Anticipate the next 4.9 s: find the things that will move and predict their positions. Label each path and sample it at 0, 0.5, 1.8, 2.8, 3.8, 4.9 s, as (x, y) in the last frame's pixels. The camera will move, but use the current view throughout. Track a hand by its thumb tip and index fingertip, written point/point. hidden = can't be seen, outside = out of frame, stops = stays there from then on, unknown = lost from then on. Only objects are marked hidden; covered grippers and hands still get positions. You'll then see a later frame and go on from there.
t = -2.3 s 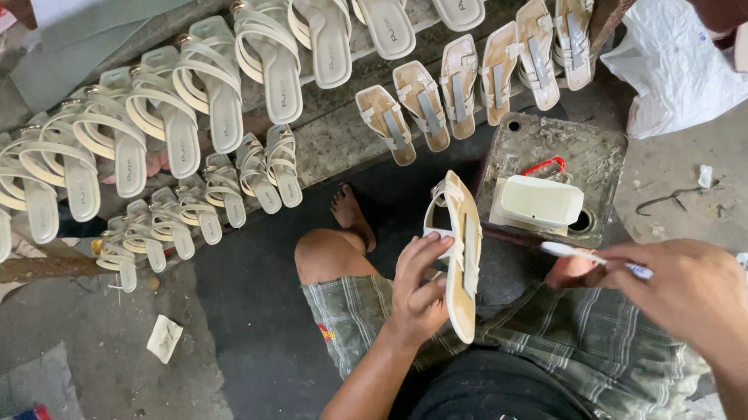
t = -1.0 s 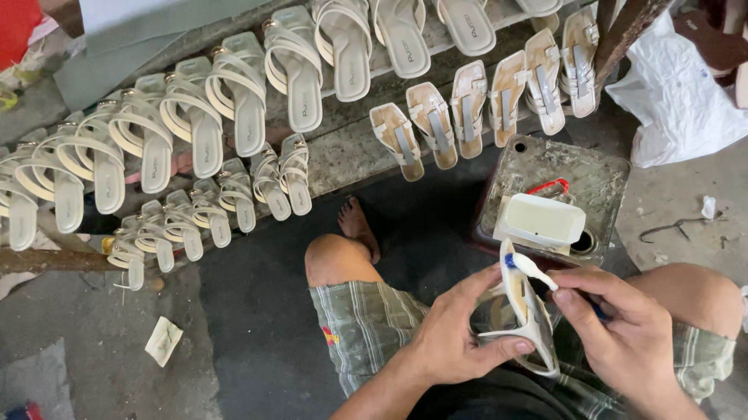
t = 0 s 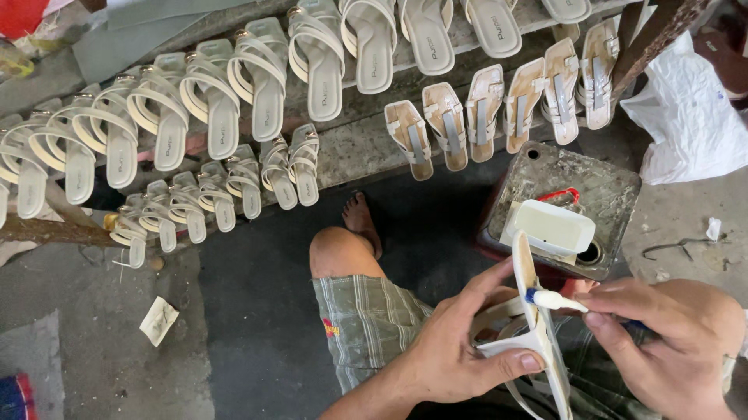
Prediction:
white sandal with tan underside: (538, 327) (531, 328) (527, 324) (545, 341) (551, 271) (375, 162)
blue and white toothbrush: (587, 309) (585, 320) (592, 357) (569, 287) (617, 181) (572, 284)
left hand: (534, 362)/(511, 258) (519, 359)/(499, 253) (505, 327)/(478, 240) (506, 320)/(508, 251) (446, 228)/(446, 204) (340, 146)/(352, 143)
right hand: (591, 315)/(592, 297) (597, 324)/(601, 310) (604, 361)/(601, 340) (581, 299)/(572, 282) (593, 241)/(587, 232) (543, 292)/(563, 303)

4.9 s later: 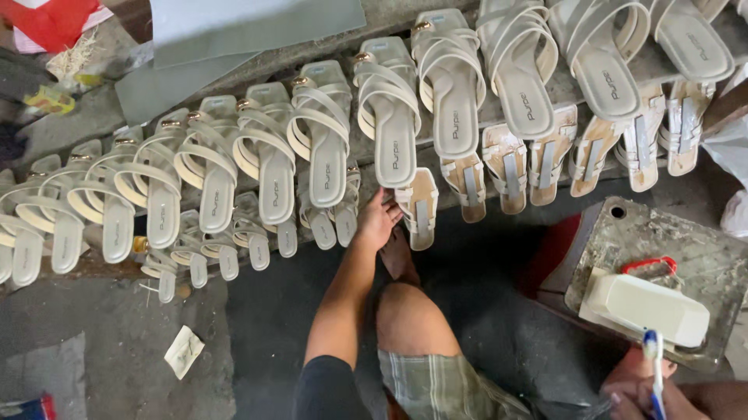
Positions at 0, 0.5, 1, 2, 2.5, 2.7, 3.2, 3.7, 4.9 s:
white sandal with tan underside: (418, 208) (428, 195) (428, 193) (443, 192) stops
blue and white toothbrush: (657, 379) (621, 377) (619, 381) outside outside outside (713, 294) hidden (617, 364)
cream sandal with crossed straps: (346, 212) (346, 212) (346, 212) (346, 212) (346, 212) (346, 212) (346, 212) (346, 212) (580, 358)
square metal can topped with a white glue tub: (654, 280) (654, 280) (654, 280) (654, 280) (662, 288) (652, 286) (627, 297) (658, 308) (658, 308)
left hand: (381, 189)/(394, 185) (386, 182)/(394, 173) (386, 183)/(394, 175) (414, 230)/(414, 216) (579, 295)/(562, 267) (571, 295)/(556, 271) (549, 312)/(528, 285) (502, 254)/(466, 242) outside/(564, 407)
right hand: (618, 381)/(645, 402) (597, 387)/(620, 402) (587, 377)/(609, 390) outside (729, 290)/(740, 310) (712, 296)/(713, 320) (676, 293)/(686, 304) (708, 318)/(720, 323) (591, 408)/(588, 391)

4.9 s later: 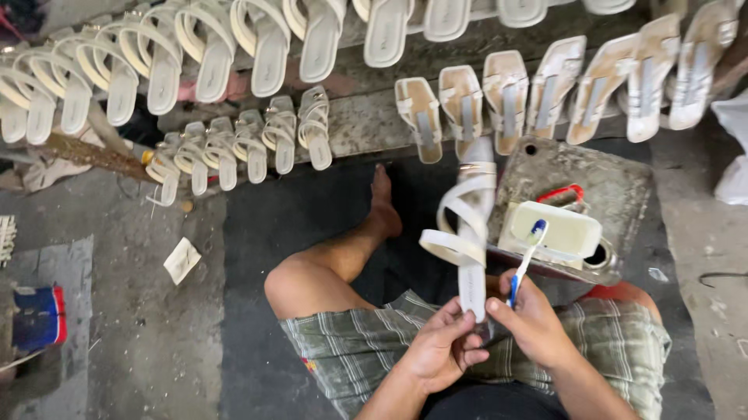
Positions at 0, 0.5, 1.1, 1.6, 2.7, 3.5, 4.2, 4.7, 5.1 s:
blue and white toothbrush: (525, 264) (555, 314) (584, 301) (609, 291) (563, 350) (576, 351) (584, 301) (582, 313) (584, 307)
cream sandal with crossed straps: (467, 231) (463, 284) (468, 276) (486, 277) (517, 304) (520, 331) (540, 357) (535, 360) (528, 347)
left hand: (464, 310)/(472, 301) (454, 262)/(458, 230) (470, 297)/(433, 245) (512, 328)/(460, 268) (530, 361)/(503, 306) (534, 383)/(501, 300) (528, 356)/(528, 273) (518, 330)/(526, 262) (505, 303)/(516, 253)
right hand: (491, 299)/(495, 288) (511, 359)/(539, 338) (583, 221)/(576, 210) (619, 306)/(614, 286) (566, 354)/(565, 336) (578, 359)/(576, 341) (589, 311)/(592, 297) (586, 319)/(591, 303) (585, 312)/(591, 298)

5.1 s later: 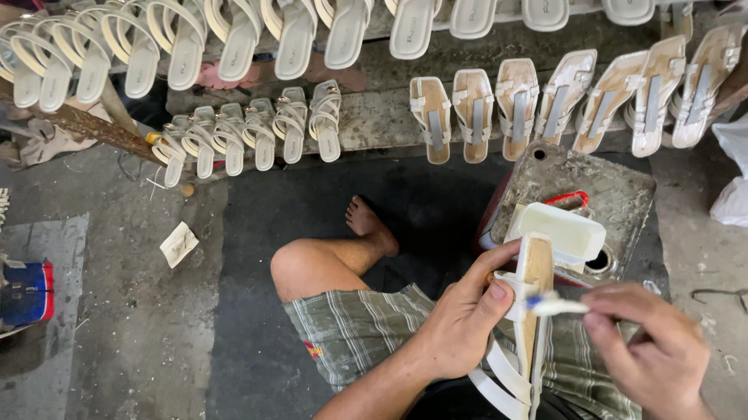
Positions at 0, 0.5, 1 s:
blue and white toothbrush: (584, 308) (577, 322) (585, 284)
left hand: (506, 287)/(521, 246) (500, 273)/(517, 246) (509, 279)/(526, 255)
right hand: (584, 313)/(592, 299) (587, 324)/(588, 309) (591, 298)/(595, 283)

